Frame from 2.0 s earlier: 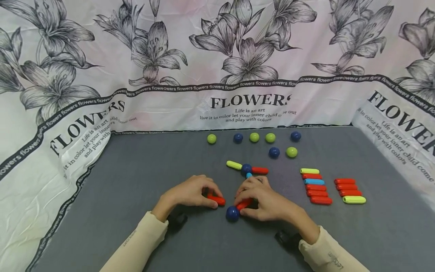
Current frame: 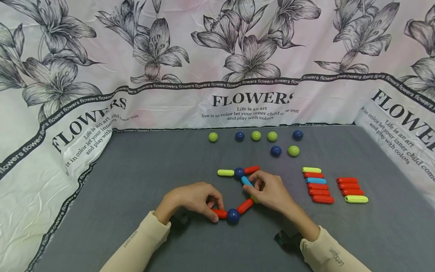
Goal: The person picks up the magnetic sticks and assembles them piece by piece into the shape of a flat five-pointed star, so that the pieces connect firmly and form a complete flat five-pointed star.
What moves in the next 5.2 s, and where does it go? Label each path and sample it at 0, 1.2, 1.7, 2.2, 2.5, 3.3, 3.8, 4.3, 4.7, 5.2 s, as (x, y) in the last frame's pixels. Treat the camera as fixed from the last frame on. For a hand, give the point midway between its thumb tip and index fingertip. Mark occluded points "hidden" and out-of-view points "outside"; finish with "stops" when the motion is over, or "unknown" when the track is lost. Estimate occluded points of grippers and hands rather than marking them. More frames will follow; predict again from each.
red magnetic stick: (218, 214) (226, 224) (223, 220) (214, 212) (212, 215) stops
dark blue magnetic ball: (233, 216) (241, 223) (237, 220) (227, 215) (227, 220) stops
light blue magnetic stick: (247, 183) (246, 184) (248, 185) (246, 183) (246, 186) hidden hidden (249, 197) stops
red magnetic stick: (251, 169) (247, 170) (251, 170) (254, 172) (255, 174) hidden hidden hidden hidden (254, 178)
green magnetic ball: (213, 137) (213, 137) (213, 137) (213, 137) (213, 137) (213, 137) (213, 163) (215, 171) stops
left hand: (223, 217) (226, 223) (223, 218) (215, 210) (215, 200) (219, 136) (219, 164) (221, 172) (221, 173) (223, 168)
right hand: (250, 185) (248, 187) (250, 186) (251, 188) (252, 190) (233, 176) (234, 178) (233, 178) (233, 178) (252, 176)

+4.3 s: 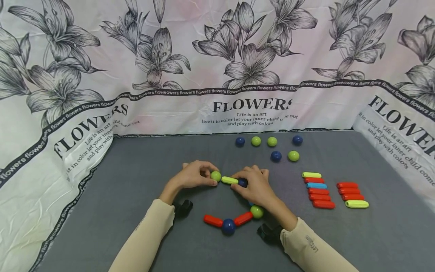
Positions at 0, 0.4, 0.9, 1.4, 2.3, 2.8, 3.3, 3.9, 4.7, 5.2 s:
red magnetic stick: (213, 221) (213, 221) (213, 221) (206, 203) (195, 175) (197, 171) (207, 168) (208, 169) (227, 185) (225, 183)
dark blue magnetic ball: (228, 227) (228, 227) (228, 227) (214, 211) (192, 186) (192, 182) (198, 177) (201, 178) (213, 184) (211, 184)
red magnetic stick: (243, 218) (243, 218) (243, 218) (231, 214) (196, 192) (195, 187) (199, 184) (202, 186) (206, 191) (206, 190)
green magnetic ball: (257, 212) (257, 212) (257, 212) (246, 214) hidden hidden hidden (202, 204) (192, 206) (193, 209)
light blue magnetic stick: (251, 203) (251, 203) (251, 203) (245, 198) (225, 194) (222, 193) (220, 201) (218, 203) (207, 209) (208, 211)
dark blue magnetic ball: (243, 183) (243, 183) (242, 184) (242, 185) (232, 189) (231, 190) (232, 201) (233, 202) (221, 213) (223, 215)
yellow magnetic stick: (230, 181) (229, 180) (229, 179) (229, 179) (224, 173) (227, 174) (236, 185) (236, 188) (231, 200) (232, 201)
red magnetic stick: hidden hidden (254, 183) (256, 185) (242, 195) (244, 195) (253, 180) (253, 178) (251, 178) (247, 182)
green magnetic ball: (215, 176) (216, 177) (215, 175) (218, 174) (219, 165) (225, 166) (238, 175) (239, 176) (239, 189) (239, 189)
left hand: (221, 177) (222, 178) (224, 172) (231, 216) (239, 189) (239, 191) (240, 199) (208, 175) (220, 186) (221, 185)
right hand: (234, 182) (234, 183) (253, 180) (252, 186) (241, 196) (242, 195) (251, 180) (251, 178) (250, 179) (245, 182)

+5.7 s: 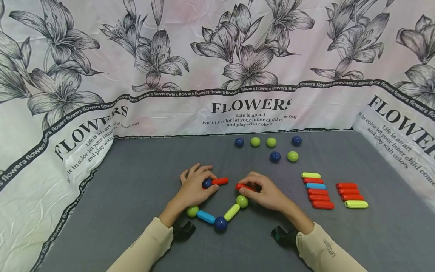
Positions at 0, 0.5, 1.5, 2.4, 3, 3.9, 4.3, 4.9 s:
green magnetic ball: (293, 156) (293, 156) (293, 156) (293, 156) (292, 157) (283, 154) (266, 159) (240, 174)
right hand: (243, 187) (242, 182) (239, 183) (273, 159) (293, 154) (286, 153) (268, 159) (243, 173)

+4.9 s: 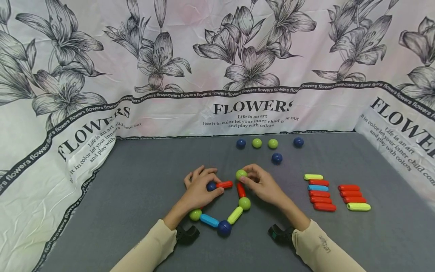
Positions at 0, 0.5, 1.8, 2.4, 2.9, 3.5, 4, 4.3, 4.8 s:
red magnetic stick: (224, 185) (225, 185) (223, 183) (225, 183) (223, 181) (222, 183) (215, 179) (215, 181) (218, 179)
red magnetic stick: hidden hidden (203, 206) hidden hidden (206, 206) (209, 203) (211, 206) (213, 204)
green magnetic ball: (195, 215) (197, 217) (198, 215) (199, 213) (200, 212) (203, 219) (211, 218) (215, 221) (215, 220)
light blue magnetic stick: (209, 221) (210, 225) (211, 224) (211, 223) (213, 221) (218, 224) (227, 217) (232, 218) (231, 218)
dark blue magnetic ball: (224, 228) (225, 235) (225, 234) (224, 234) (226, 232) (234, 231) (243, 217) (247, 215) (247, 217)
yellow magnetic stick: (235, 215) (237, 222) (236, 221) (236, 222) (238, 219) (242, 215) (244, 201) stops
red magnetic stick: (241, 190) (241, 190) (243, 195) (243, 199) (239, 190) (238, 188) (231, 178) stops
green magnetic ball: (245, 203) (245, 203) (245, 209) (246, 211) (245, 206) (246, 201) (242, 185) stops
green magnetic ball: (241, 175) (239, 179) (235, 179) (238, 181) (236, 178) (233, 179) (223, 170) (221, 172) (224, 169)
left hand: (226, 187) (226, 187) (225, 184) (225, 185) (224, 183) stops

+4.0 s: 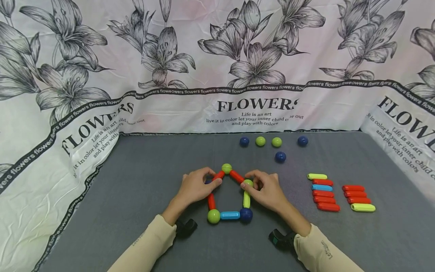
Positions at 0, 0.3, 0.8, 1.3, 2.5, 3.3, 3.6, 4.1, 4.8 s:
red magnetic stick: (218, 177) (218, 178) (221, 177) (221, 177) (223, 178) (226, 172) (226, 172) (225, 171) (223, 178)
dark blue magnetic ball: (209, 182) hidden hidden hidden (213, 184) (220, 183) (220, 183) (218, 180) (215, 187)
red magnetic stick: (211, 201) (214, 203) (216, 202) (215, 202) (214, 201) (220, 195) (220, 195) (218, 193) (216, 202)
green magnetic ball: (213, 216) (218, 219) (217, 218) (216, 218) (213, 217) (223, 210) (222, 209) (220, 207) (218, 218)
light blue magnetic stick: (230, 215) (234, 216) (234, 216) (233, 217) (229, 219) (239, 210) (238, 209) (235, 208) (235, 218)
dark blue magnetic ball: (246, 215) (250, 214) (250, 216) (249, 217) (246, 220) (255, 210) (254, 209) (250, 209) (250, 218)
green magnetic ball: (226, 168) (225, 170) (227, 167) (228, 168) (231, 169) (232, 163) (233, 162) (232, 162) (230, 168)
left hand: (222, 178) (221, 181) (224, 180) (221, 184) (222, 183) (232, 198) (231, 196) (228, 188) (221, 187)

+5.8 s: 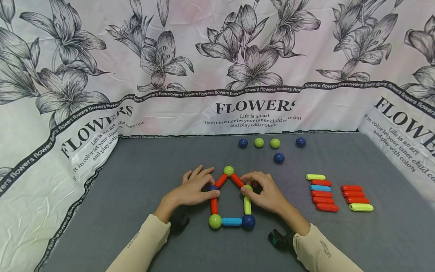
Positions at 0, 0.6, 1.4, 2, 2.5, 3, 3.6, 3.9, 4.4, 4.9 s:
red magnetic stick: (221, 181) (221, 178) (221, 175) (223, 170) (224, 170) (221, 168) (218, 165) stops
dark blue magnetic ball: (213, 190) (212, 186) (211, 183) (212, 175) hidden hidden hidden (207, 169) stops
red magnetic stick: (214, 206) (213, 202) (210, 199) (208, 186) hidden hidden hidden hidden hidden hidden
green magnetic ball: (215, 221) (213, 217) (208, 212) (203, 202) hidden hidden hidden hidden hidden hidden
light blue magnetic stick: (232, 221) (229, 218) (225, 215) (217, 207) (219, 207) (216, 203) (215, 200) (216, 196) stops
dark blue magnetic ball: (248, 222) (245, 220) (240, 218) (231, 213) (231, 214) (229, 210) (228, 204) (229, 201) stops
yellow magnetic stick: (247, 206) (246, 203) (242, 202) (237, 199) (238, 199) (236, 195) (234, 191) (234, 187) stops
red magnetic stick: (237, 181) (238, 179) (237, 177) (238, 175) (239, 175) (235, 172) (232, 168) (232, 165) stops
green magnetic ball: (247, 190) (246, 189) (244, 189) (243, 187) (243, 187) (240, 183) (238, 179) (237, 176) stops
green magnetic ball: (228, 171) (229, 169) (230, 167) (234, 164) (235, 164) (231, 162) (227, 159) (226, 156) stops
yellow magnetic stick: (315, 177) (315, 177) (315, 177) (315, 177) (315, 177) (315, 177) (301, 174) (271, 186) (257, 194) (253, 197)
left hand: (219, 191) (219, 187) (220, 184) (220, 177) (231, 211) (225, 210) (224, 206) (228, 200) (235, 198) (236, 199)
right hand: (244, 184) (249, 178) (255, 175) (254, 177) (263, 172) (305, 171) (298, 174) (270, 186) (256, 195) (252, 198)

